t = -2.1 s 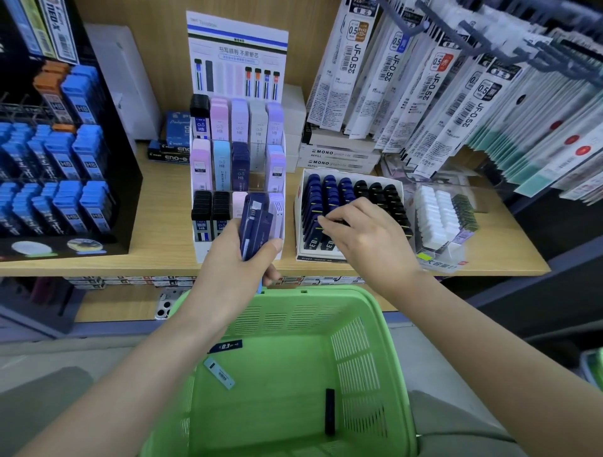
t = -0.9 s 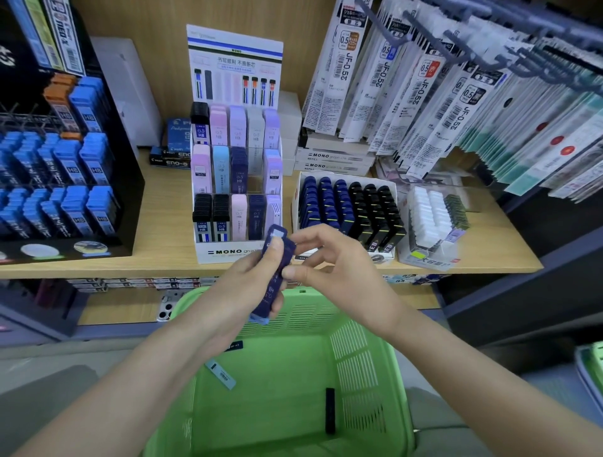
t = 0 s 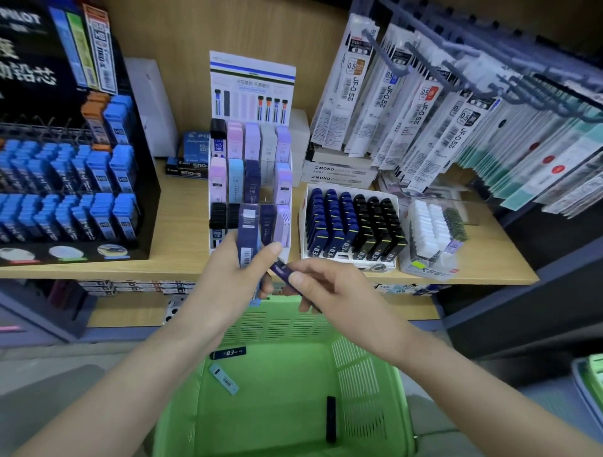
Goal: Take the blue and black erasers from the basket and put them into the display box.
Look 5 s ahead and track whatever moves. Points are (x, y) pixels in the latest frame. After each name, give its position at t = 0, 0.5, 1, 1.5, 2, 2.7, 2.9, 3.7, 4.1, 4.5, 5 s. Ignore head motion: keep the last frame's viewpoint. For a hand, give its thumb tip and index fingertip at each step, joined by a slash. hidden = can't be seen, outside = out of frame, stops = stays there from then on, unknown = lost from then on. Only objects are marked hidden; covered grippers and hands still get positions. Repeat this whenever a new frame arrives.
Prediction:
navy lead case: (293, 282) (289, 227) (266, 218) (267, 225) (268, 227) hidden hidden (270, 227) stops
navy lead case with white label: (248, 236) (170, 204) (157, 196) (159, 189) (165, 187) (211, 212) (216, 215) (333, 243) (367, 260) (422, 256) (426, 265)
light blue patterned lead case: (255, 298) hidden hidden hidden hidden (218, 256) (247, 227) (362, 298) (479, 267) (468, 250) (453, 253)
left hand: (276, 239)/(273, 247) (199, 207)/(204, 212) (185, 196)/(191, 206) (188, 188)/(190, 195) (192, 185)/(196, 198) (234, 224)/(247, 230) (236, 220)/(252, 231) (342, 247)/(361, 247) (371, 262)/(364, 270) (423, 257)/(421, 264) (429, 265)/(423, 272)
right hand: (284, 279)/(275, 273) (285, 222)/(283, 206) (271, 212)/(271, 213) (262, 222)/(260, 209) (270, 221)/(270, 214) (227, 213)/(225, 210) (264, 202)/(263, 196) (354, 309)/(349, 297) (488, 243)/(481, 253) (476, 237)/(479, 233) (464, 242)/(465, 239)

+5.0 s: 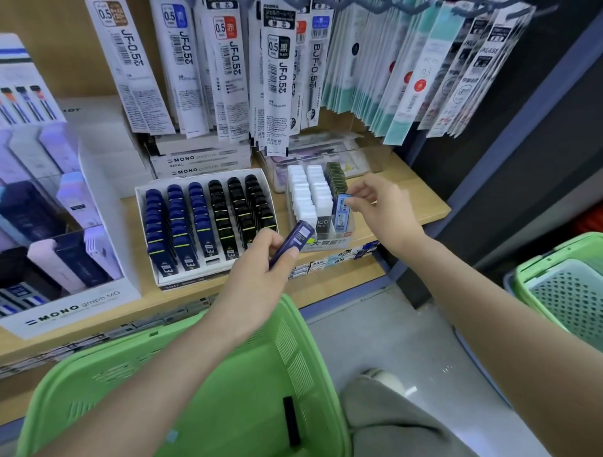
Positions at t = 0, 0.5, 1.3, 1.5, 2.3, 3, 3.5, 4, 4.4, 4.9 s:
navy lead case with white label: (291, 245) (288, 250) (145, 274) (95, 288) (114, 245) (113, 257) (107, 259) stops
dark blue lead case with white lettering: (163, 396) (163, 396) (163, 396) (163, 396) (163, 396) (163, 396) (163, 396) (163, 396) (163, 415) (176, 424)
plain light blue lead case: (171, 436) (171, 436) (171, 436) (171, 436) (171, 436) (171, 436) (171, 436) (171, 436) (161, 427) (175, 428)
left hand: (295, 244)/(291, 254) (290, 252)/(293, 259) (93, 264)/(73, 260) (11, 274)/outside outside/(12, 242) (0, 289)/(15, 246) outside (31, 420)/(33, 383) (35, 419)/(38, 392) (65, 436)/(76, 411)
right hand: (348, 198)/(348, 195) (348, 193)/(352, 187) (118, 314)/(107, 325) (35, 301)/(36, 315) (59, 248)/(64, 239) (61, 259)/(61, 246) (39, 321)/(38, 316) (152, 423)/(146, 392) (157, 426)/(166, 403) (165, 441)/(166, 438)

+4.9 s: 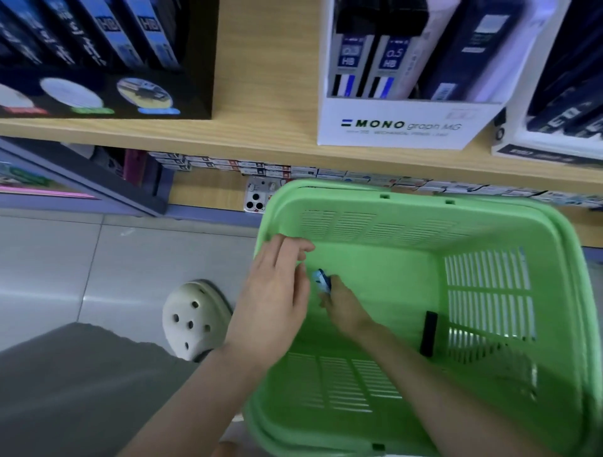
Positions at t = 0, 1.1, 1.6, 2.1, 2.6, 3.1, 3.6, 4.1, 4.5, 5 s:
black-navy lead case: (429, 334) (414, 318) (395, 315) (384, 297) (464, 274) (544, 395) outside (504, 13) (486, 27) hidden
dark blue lead case with white lettering: (326, 280) (365, 263) (349, 259) (340, 273) (391, 317) (543, 323) hidden hidden (326, 40) hidden
plain light blue lead case: (321, 282) (359, 258) (343, 255) (336, 268) (386, 280) (547, 298) hidden hidden outside hidden
left hand: (299, 264)/(309, 244) (368, 262)/(374, 270) (352, 259)/(358, 265) (349, 272)/(348, 285) (412, 280)/(424, 307) (579, 278)/(523, 349) outside/(434, 7) outside outside outside
right hand: (320, 291)/(319, 288) (420, 324)/(430, 314) (390, 319)/(397, 306) (369, 290)/(383, 278) (465, 242)/(457, 246) (515, 394)/(533, 397) outside outside (477, 42)/(500, 13) unknown

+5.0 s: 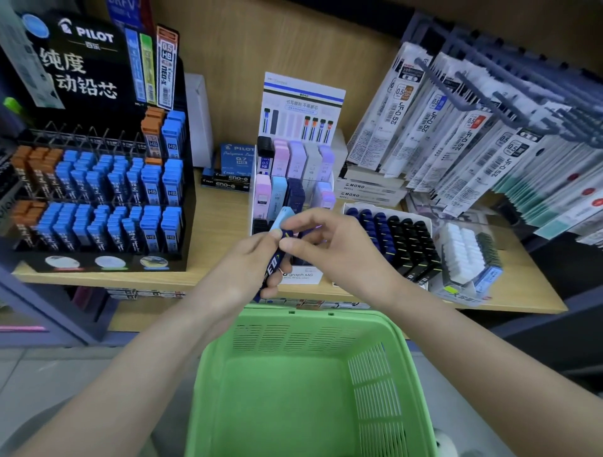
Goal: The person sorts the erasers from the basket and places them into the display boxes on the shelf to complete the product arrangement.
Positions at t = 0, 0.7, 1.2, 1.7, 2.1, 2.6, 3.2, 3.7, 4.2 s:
dark blue lead case with white lettering: (273, 266) (393, 243) (395, 263) (396, 262) (394, 263) (387, 263) (387, 263) hidden hidden
plain light blue lead case: (281, 221) (312, 237) (339, 251) (341, 246) (341, 245) (356, 250) (355, 212) (282, 198) (278, 203)
left hand: (279, 227)/(293, 252) (309, 242)/(327, 251) (332, 248)/(339, 262) (335, 244)/(341, 258) (336, 243)/(343, 256) (344, 247)/(354, 263) (301, 240)/(304, 234) (260, 267)/(278, 237) (258, 280)/(280, 240)
right hand: (278, 242)/(280, 227) (408, 231)/(406, 221) (393, 259)/(391, 252) (394, 257)/(390, 248) (392, 258)/(388, 250) (386, 250)/(385, 234) (364, 210)/(369, 202) (282, 185)/(286, 178) (273, 199)/(274, 191)

